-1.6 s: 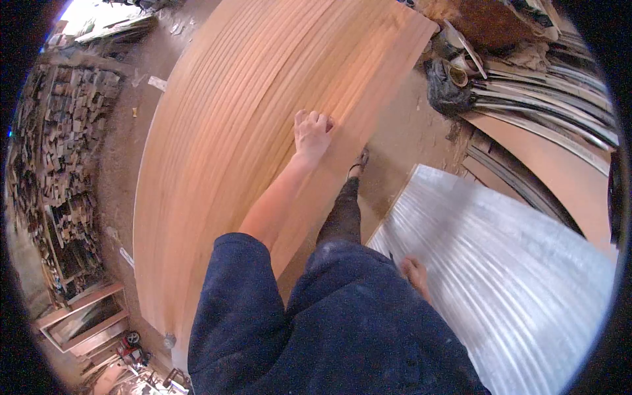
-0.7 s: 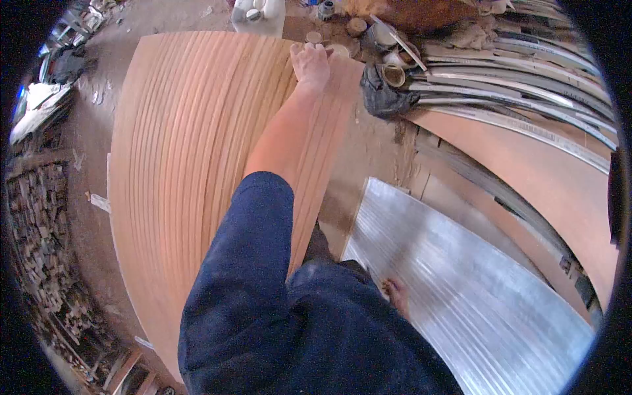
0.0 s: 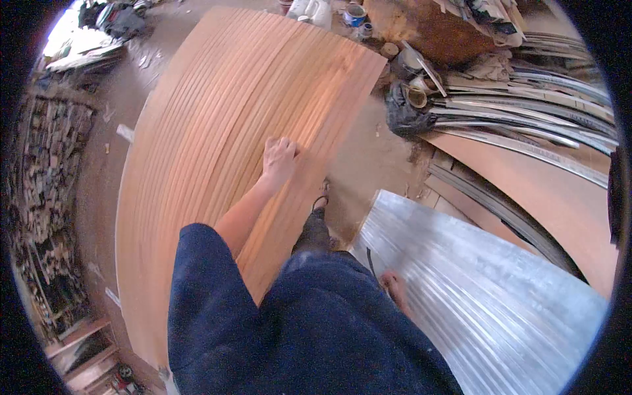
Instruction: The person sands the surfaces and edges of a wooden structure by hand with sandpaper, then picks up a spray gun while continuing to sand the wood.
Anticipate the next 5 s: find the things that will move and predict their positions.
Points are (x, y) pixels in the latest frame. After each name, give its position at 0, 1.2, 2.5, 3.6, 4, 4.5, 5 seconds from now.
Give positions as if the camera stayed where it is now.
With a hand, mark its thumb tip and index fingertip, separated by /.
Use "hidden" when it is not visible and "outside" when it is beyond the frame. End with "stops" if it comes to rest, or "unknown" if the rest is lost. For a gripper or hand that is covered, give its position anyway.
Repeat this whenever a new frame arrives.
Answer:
folded reddish-brown sandpaper: (296, 152) (314, 116) hidden (317, 107) (267, 208) (298, 144) (315, 115)
left hand: (297, 153)/(294, 152) (316, 115)/(312, 112) (399, 47)/(381, 39) (259, 233)/(253, 242) stops
right hand: (386, 275)/(384, 275) (404, 206)/(404, 209) (365, 18)/(356, 18) (313, 111)/(307, 112) (269, 204)/(265, 205) (294, 150)/(289, 153) (316, 124)/(306, 124)

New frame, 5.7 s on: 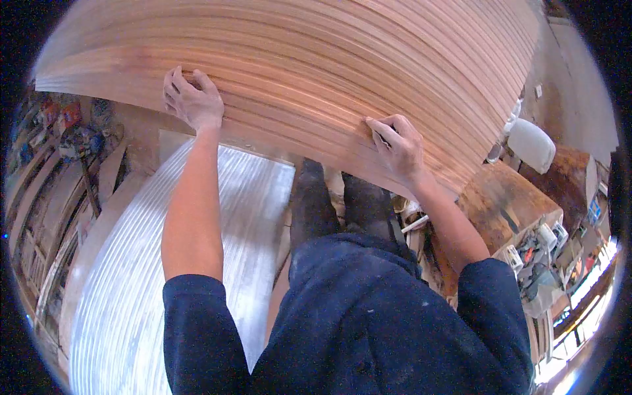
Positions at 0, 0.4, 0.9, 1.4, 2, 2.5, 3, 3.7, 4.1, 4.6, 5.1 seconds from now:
folded reddish-brown sandpaper: (382, 136) (264, 93) (250, 89) (334, 116) (418, 156) (157, 67) (204, 79) (171, 73) (309, 105) (350, 117) (146, 66)
left hand: (198, 70)/(179, 67) (196, 71)/(177, 67) (195, 71)/(176, 67) (195, 70)/(175, 66) (195, 75)/(176, 69) (153, 87)/(140, 81) (130, 60)/(117, 61) (129, 60)/(117, 61) (131, 59)/(119, 59) (131, 60)/(119, 62) (120, 67)/(112, 64)
right hand: (362, 133)/(367, 125) (267, 92)/(266, 88) (250, 89)/(249, 83) (480, 202)/(482, 193) (411, 150)/(408, 141) (159, 65)/(160, 64) (203, 86)/(196, 65) (176, 72)/(168, 64) (305, 112)/(298, 95) (341, 125)/(332, 107) (147, 68)/(139, 62)

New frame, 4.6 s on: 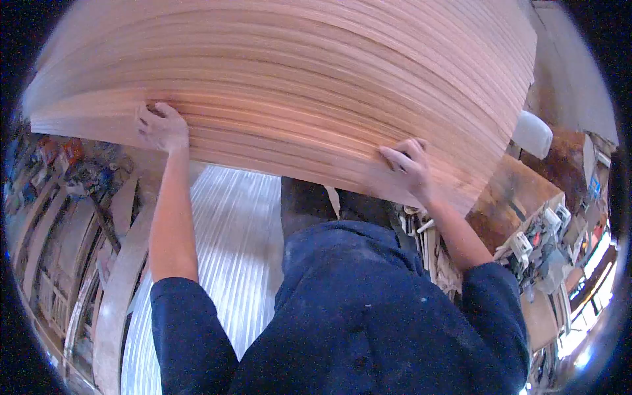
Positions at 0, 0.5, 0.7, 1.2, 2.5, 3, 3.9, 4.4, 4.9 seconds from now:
folded reddish-brown sandpaper: (397, 158) (183, 111) (116, 105) (204, 106) (251, 116) (88, 103) (128, 114) (174, 107) (160, 111)
left hand: (158, 102)/(143, 104) (149, 112)/(137, 108) (125, 126)/(120, 122) (117, 111)/(107, 110) (115, 115)/(106, 113) (94, 136)/(88, 129) (85, 117)/(80, 113) (86, 113)/(80, 111) (89, 112)/(80, 112)
right hand: (388, 164)/(382, 151) (183, 112)/(173, 106) (118, 107)/(118, 107) (195, 107)/(192, 101) (244, 114)/(238, 108) (85, 107)/(87, 105) (127, 114)/(122, 109) (167, 106)/(167, 99) (158, 109)/(154, 105)

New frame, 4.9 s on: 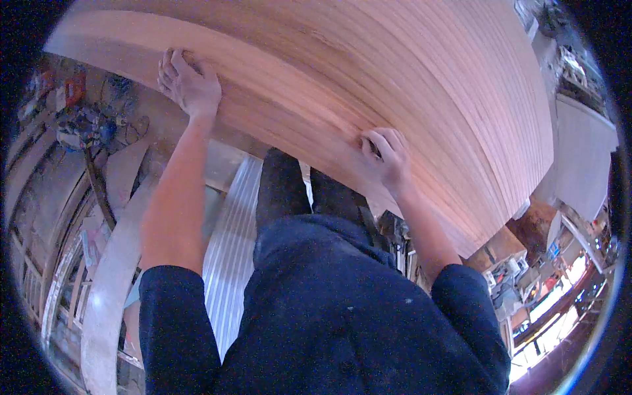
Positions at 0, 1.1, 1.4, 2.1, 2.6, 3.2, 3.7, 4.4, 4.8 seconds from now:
folded reddish-brown sandpaper: (374, 148) (349, 133) (275, 89) (334, 127) (292, 98) (178, 46) (137, 38) (304, 106) (303, 104)
right hand: (363, 139)/(365, 134) (329, 124)/(333, 114) (272, 84)/(271, 76) (330, 130)/(330, 115) (293, 96)/(289, 86) (178, 50)/(170, 41) (146, 39)/(139, 33) (307, 94)/(309, 84) (307, 94)/(309, 87)

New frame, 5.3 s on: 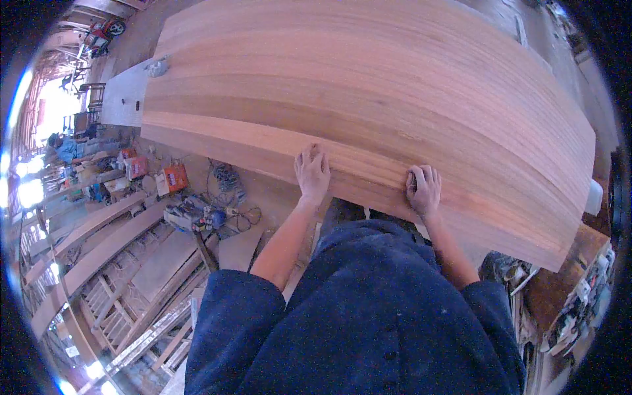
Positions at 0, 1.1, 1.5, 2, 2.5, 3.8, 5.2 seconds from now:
folded reddish-brown sandpaper: (412, 181) (412, 180) (411, 182) (423, 190) (384, 168) (242, 137) (343, 154)
left hand: (325, 159)/(321, 148) (329, 157)/(328, 146) (316, 163)/(313, 153) (297, 238)/(291, 236) (272, 249)/(272, 247) (241, 223)/(244, 222) (290, 245)/(291, 245)
right hand: (411, 175)/(413, 169) (411, 176)/(414, 166) (410, 177)/(414, 168) (419, 186)/(418, 179) (377, 166)/(378, 163) (245, 138)/(241, 133) (340, 158)/(334, 154)

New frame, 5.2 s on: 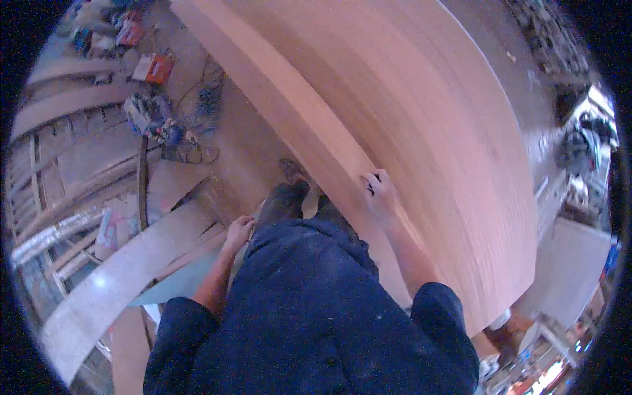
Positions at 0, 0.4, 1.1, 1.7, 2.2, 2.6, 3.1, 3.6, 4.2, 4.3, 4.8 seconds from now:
folded reddish-brown sandpaper: (371, 184) (291, 87) (310, 107) (225, 14) outside (198, 3) (209, 13) outside outside outside outside
left hand: (252, 221)/(251, 220) (228, 212)/(229, 213) (206, 209)/(210, 210) (173, 162)/(177, 165) (157, 137)/(161, 140) (162, 136)/(167, 141) (159, 114)/(162, 119) (153, 106)/(156, 110) (147, 83)/(150, 87) (149, 87)/(152, 90) (151, 82)/(154, 85)
right hand: (366, 184)/(365, 178) (288, 87)/(284, 82) (301, 109)/(303, 106) (217, 18)/(222, 16) outside (193, 5)/(195, 4) (204, 14)/(207, 13) (192, 2)/(200, 1) (193, 0)/outside outside outside

